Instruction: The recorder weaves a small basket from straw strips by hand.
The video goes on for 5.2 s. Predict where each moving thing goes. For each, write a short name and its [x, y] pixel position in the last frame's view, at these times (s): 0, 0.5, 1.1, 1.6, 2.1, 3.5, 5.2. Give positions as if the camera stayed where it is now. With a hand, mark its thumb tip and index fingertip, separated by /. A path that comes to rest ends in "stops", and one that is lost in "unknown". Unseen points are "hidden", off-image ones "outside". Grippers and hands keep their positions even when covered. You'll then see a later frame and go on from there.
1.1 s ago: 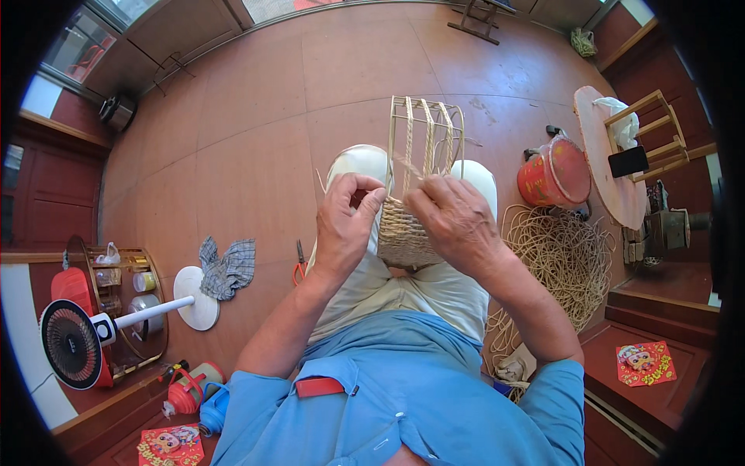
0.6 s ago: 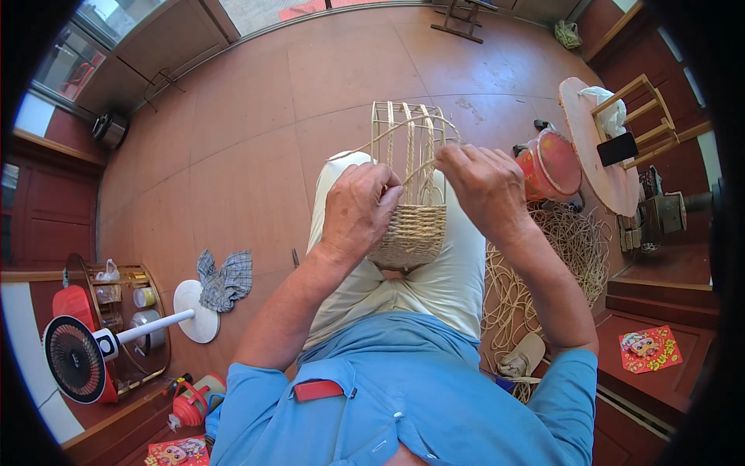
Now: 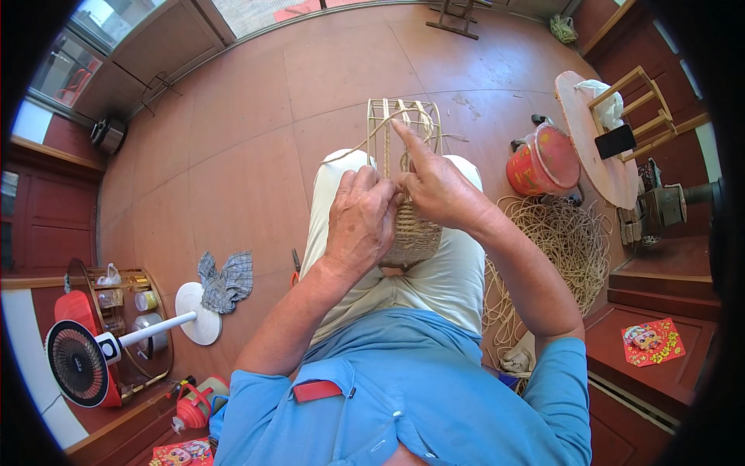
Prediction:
straw weaving strand: [407, 111] [410, 137] [402, 129] [490, 175] [519, 177] [413, 166] [327, 196]
left hand: [395, 198]/[393, 194] [413, 209]/[428, 187] [419, 211]/[434, 195] [452, 209]/[452, 200] [433, 194]/[427, 194] [374, 185]/[378, 165] [249, 202]/[254, 208]
right hand: [409, 179]/[402, 126] [452, 180]/[451, 160] [441, 176]/[444, 155] [551, 181]/[548, 175] [581, 184]/[582, 172] [420, 211]/[407, 186] [364, 192]/[377, 199]

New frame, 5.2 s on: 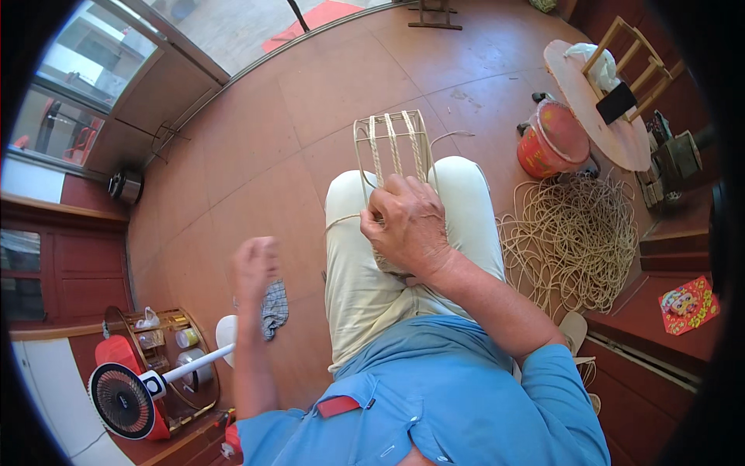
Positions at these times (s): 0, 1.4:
straw weaving strand: [340, 219] [374, 188]
left hand: [267, 238]/[272, 242] [363, 210]/[376, 208]
right hand: [367, 212]/[381, 217] [378, 205]/[389, 205]

